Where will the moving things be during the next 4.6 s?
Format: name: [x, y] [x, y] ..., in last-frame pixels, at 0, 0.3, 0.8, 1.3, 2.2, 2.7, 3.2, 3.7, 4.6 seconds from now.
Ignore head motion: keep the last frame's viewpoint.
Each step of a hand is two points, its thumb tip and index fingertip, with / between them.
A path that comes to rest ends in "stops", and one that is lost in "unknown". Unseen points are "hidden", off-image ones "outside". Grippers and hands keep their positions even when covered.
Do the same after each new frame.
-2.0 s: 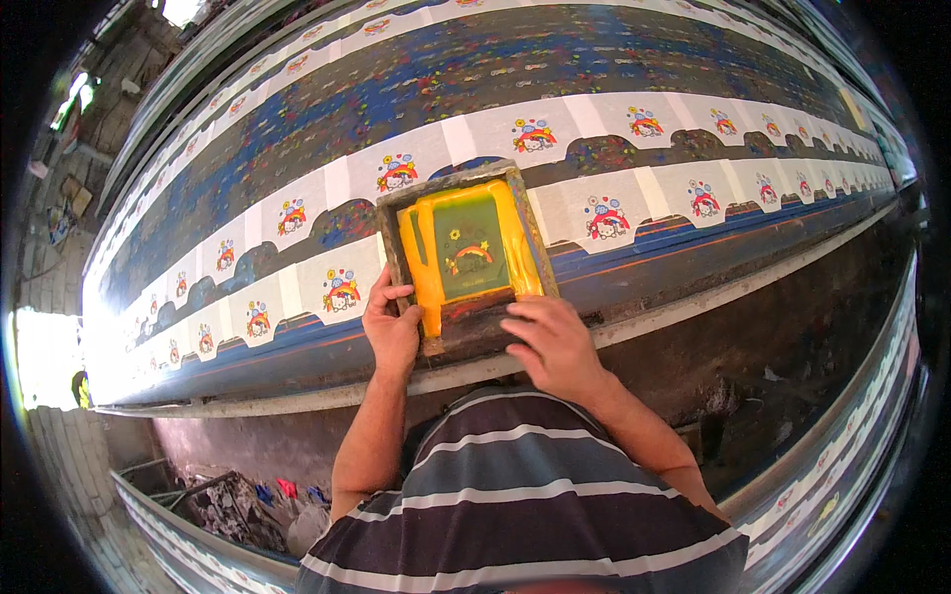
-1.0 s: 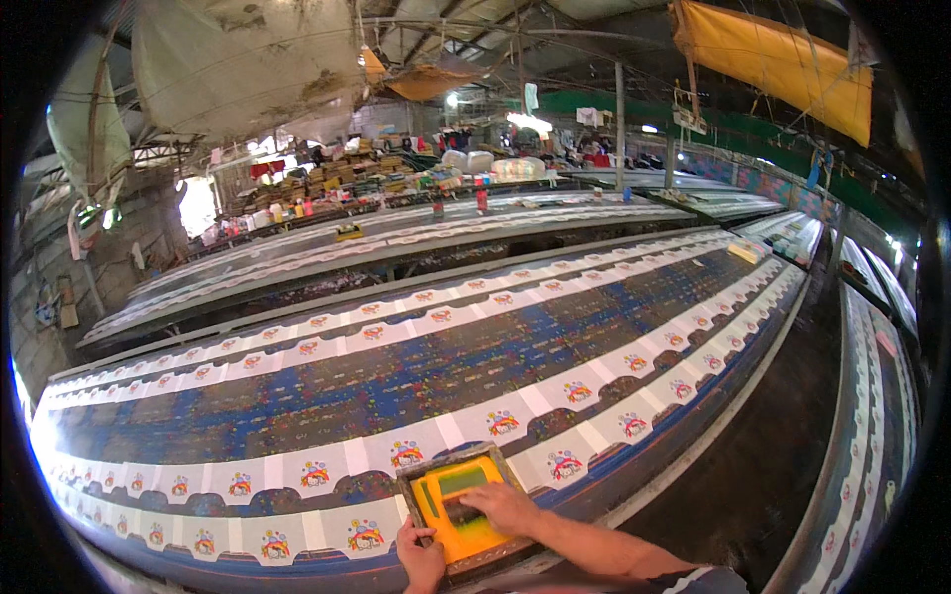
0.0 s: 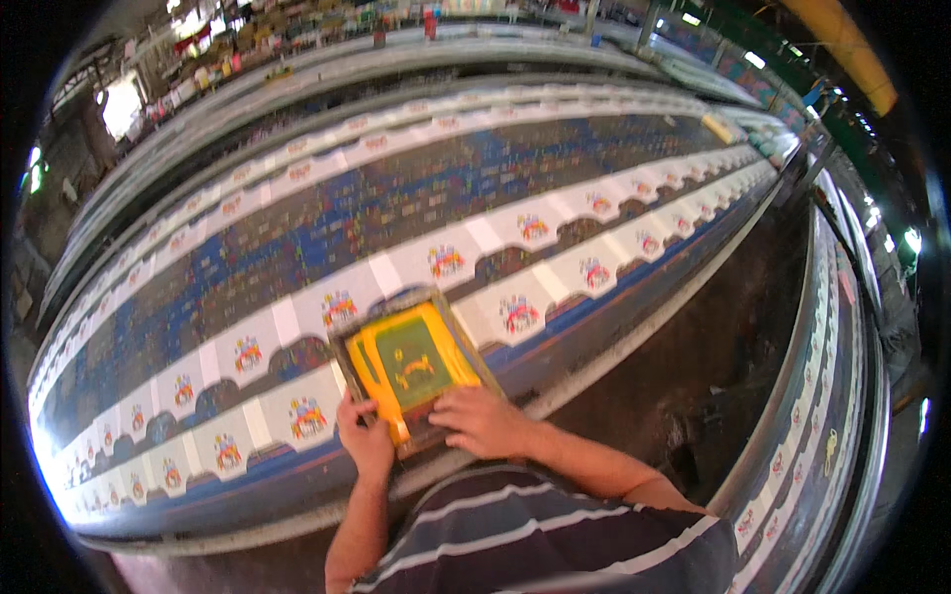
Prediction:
wooden printing screen with yellow ink: [415, 370] [435, 351] [509, 321] [504, 324] [508, 321] [507, 323] [507, 322] [564, 288] [575, 286]
dark wooden squeegee: [429, 417] [462, 398] [462, 398] [531, 358] [508, 311] [502, 312] [529, 360] [585, 323] [580, 326]
left hand: [379, 419]/[370, 407] [398, 411]/[395, 399] [471, 373]/[466, 356] [474, 373]/[468, 358] [477, 369]/[474, 358] [479, 369]/[478, 359] [475, 371]/[472, 359] [535, 337]/[539, 326] [554, 330]/[552, 314]
right hand: [453, 437]/[434, 417] [517, 398]/[514, 373] [582, 357]/[578, 336] [562, 369]/[548, 354] [526, 317]/[508, 305] [520, 314]/[499, 305] [548, 375]/[535, 357] [624, 320]/[622, 300] [625, 312]/[612, 301]

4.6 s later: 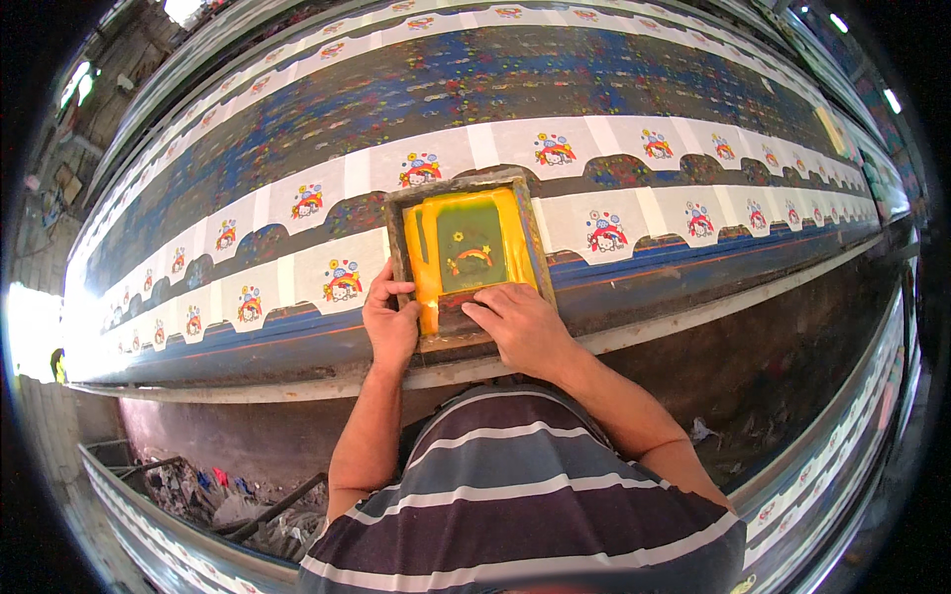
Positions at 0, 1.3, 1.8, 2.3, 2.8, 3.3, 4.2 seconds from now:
wooden printing screen with yellow ink: [470, 258] [479, 256] [470, 261] [559, 243] [599, 239] stops
dark wooden squeegee: [470, 309] [519, 261] [496, 317] [546, 304] [546, 304] [560, 301] [567, 205]
left hand: [417, 305]/[412, 288] [436, 301]/[437, 292] [423, 305]/[421, 285] [505, 285]/[505, 272] [537, 285]/[536, 264] [541, 284]/[542, 267] [544, 283]/[546, 275]
right hand: [493, 326]/[473, 306] [514, 273]/[480, 258] [512, 335]/[504, 310] [627, 310]/[631, 285] [658, 307]/[662, 285] [628, 299]/[612, 279] [605, 214]/[589, 191]

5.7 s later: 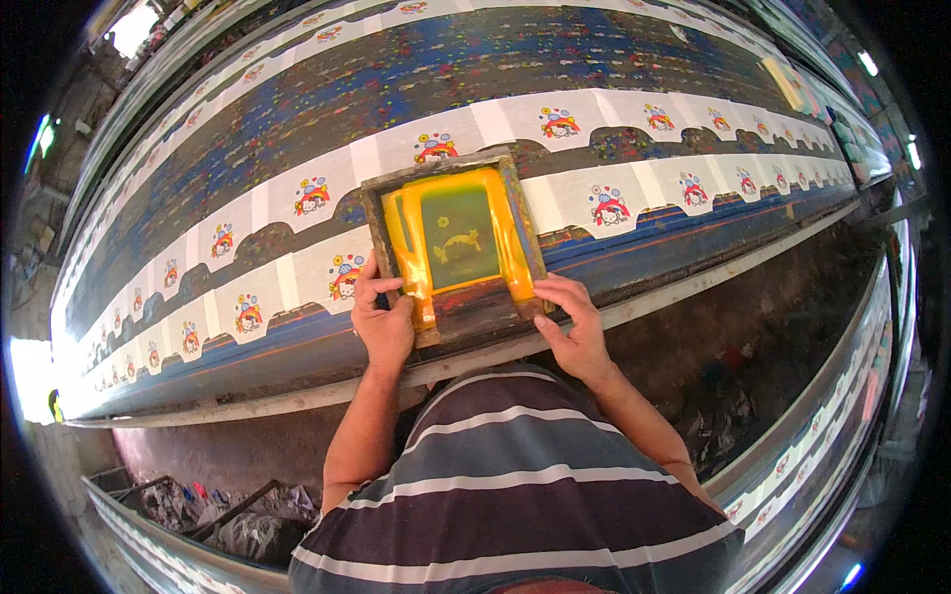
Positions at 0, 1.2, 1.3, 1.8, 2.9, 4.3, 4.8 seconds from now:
wooden printing screen with yellow ink: [455, 248] [482, 249] [483, 243] [483, 247] [484, 241] [586, 218] [593, 216]
dark wooden squeegee: [473, 304] [504, 310] [501, 299] [490, 264] [491, 296] [612, 262] [619, 267]
left hand: [404, 297]/[397, 282] [434, 302]/[428, 288] [435, 299]/[429, 286] [436, 298]/[432, 288] [434, 291]/[429, 284] [542, 265]/[541, 250] [548, 264]/[550, 254]
right hand: [537, 319]/[537, 290] [535, 316]/[509, 296] [532, 313]/[506, 293] [518, 276]/[495, 257] [514, 328]/[497, 303] [638, 283]/[624, 262] [649, 276]/[630, 257]

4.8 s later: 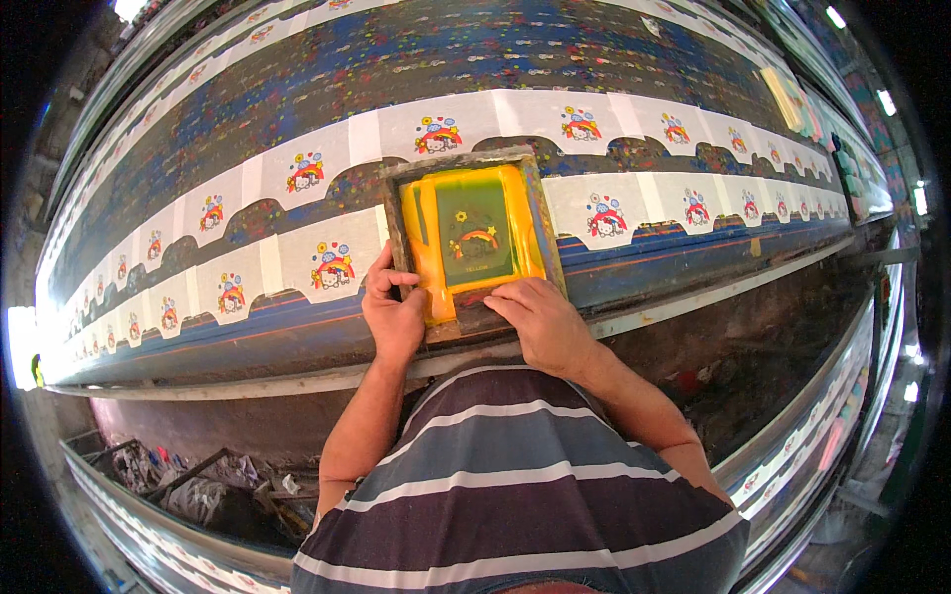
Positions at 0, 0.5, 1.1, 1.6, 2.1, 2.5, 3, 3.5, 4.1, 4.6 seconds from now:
wooden printing screen with yellow ink: [474, 241] [476, 246] [475, 246] [483, 241] [592, 221] [578, 220] [582, 223] [589, 225] stops
dark wooden squeegee: [486, 304] [469, 199] [484, 289] [606, 272] [606, 272] [606, 272] [610, 268] [602, 224] [604, 238] [611, 274]
left hand: [416, 291]/[414, 282] [413, 278]/[413, 274] [416, 279]/[417, 274] [425, 287]/[422, 270] [530, 263]/[534, 245] [528, 266]/[530, 247] [528, 258]/[531, 246] [531, 252]/[529, 234] [537, 253]/[538, 230] [542, 265]/[546, 243]
right hand: [514, 322]/[490, 298] [499, 209]/[474, 190] [508, 306]/[484, 286] [558, 304]/[563, 277] [651, 284]/[657, 261] [642, 308]/[644, 286] [637, 277]/[620, 260] [623, 242]/[607, 221] [626, 253]/[606, 234] [636, 297]/[635, 272]

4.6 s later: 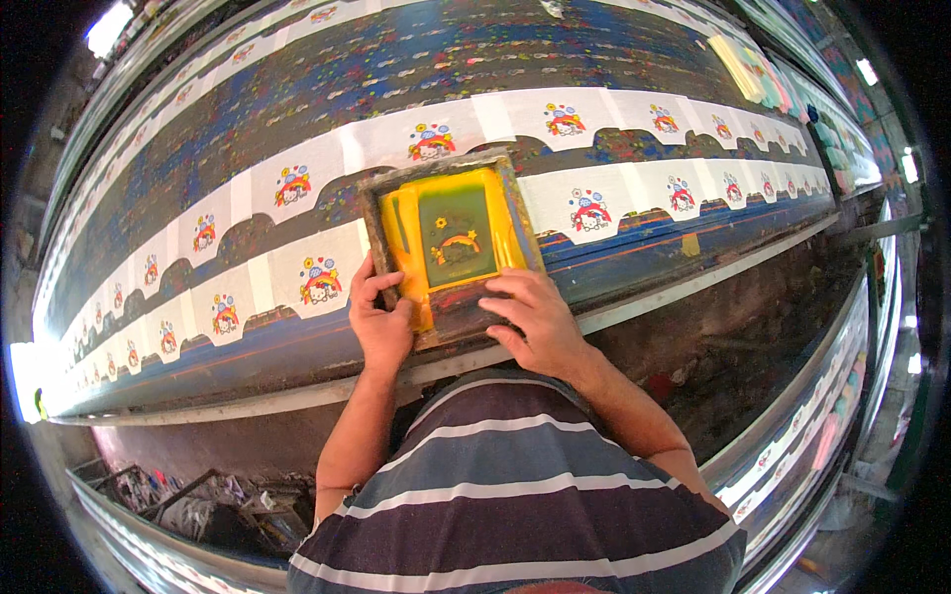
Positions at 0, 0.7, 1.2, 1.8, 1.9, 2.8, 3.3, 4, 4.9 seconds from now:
wooden printing screen with yellow ink: [453, 247] [581, 216] stops
dark wooden squeegee: [465, 304] [596, 266] [593, 266] [592, 272] [592, 262] [573, 212] [585, 261] stops
left hand: [403, 298]/[399, 277] [520, 262]/[523, 241] [516, 267]/[514, 245] [518, 267]/[519, 248] [518, 266]/[518, 248] [523, 256]/[523, 244] [508, 256]/[491, 228] [237, 554]/[238, 558] [196, 520]/[189, 522]
right hand: [499, 327]/[489, 301] [645, 277]/[649, 252] [630, 298]/[629, 276] [621, 281]/[601, 263] [618, 276]/[598, 257] [594, 219]/[569, 204] [614, 278]/[607, 252] [844, 306]/[849, 303] [806, 401]/[805, 406]

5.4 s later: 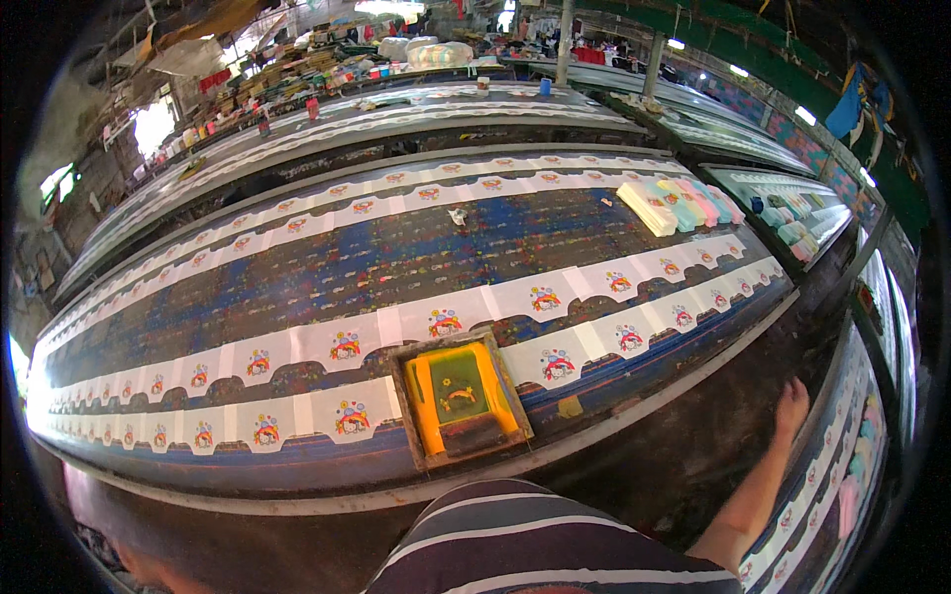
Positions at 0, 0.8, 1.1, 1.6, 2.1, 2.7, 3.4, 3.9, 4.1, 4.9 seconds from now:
wooden printing screen with yellow ink: [459, 398] [459, 398] [458, 402] [508, 382] [553, 367] [545, 373] [551, 374] [552, 374] [551, 373] [620, 344]
dark wooden squeegee: [470, 435] [470, 435] [470, 436] [517, 420] [560, 402] [566, 410] [543, 335] [569, 405] [570, 405] [639, 373]
left hand: [114, 508]/[106, 503] [392, 418]/[383, 398] [418, 432]/[405, 408] [466, 418]/[465, 403] [507, 403]/[504, 387] [507, 408]/[503, 393] [509, 400]/[506, 389] [516, 403]/[512, 387] [517, 410]/[514, 391] [588, 381]/[588, 365]
right hand: [787, 389]/[794, 381] [500, 413]/[489, 394] [491, 458]/[477, 434] [545, 430]/[533, 419] [588, 402]/[580, 390] [591, 406]/[573, 396] [565, 337]/[543, 329] [588, 410]/[569, 401] [593, 414]/[586, 396] [673, 373]/[671, 359]

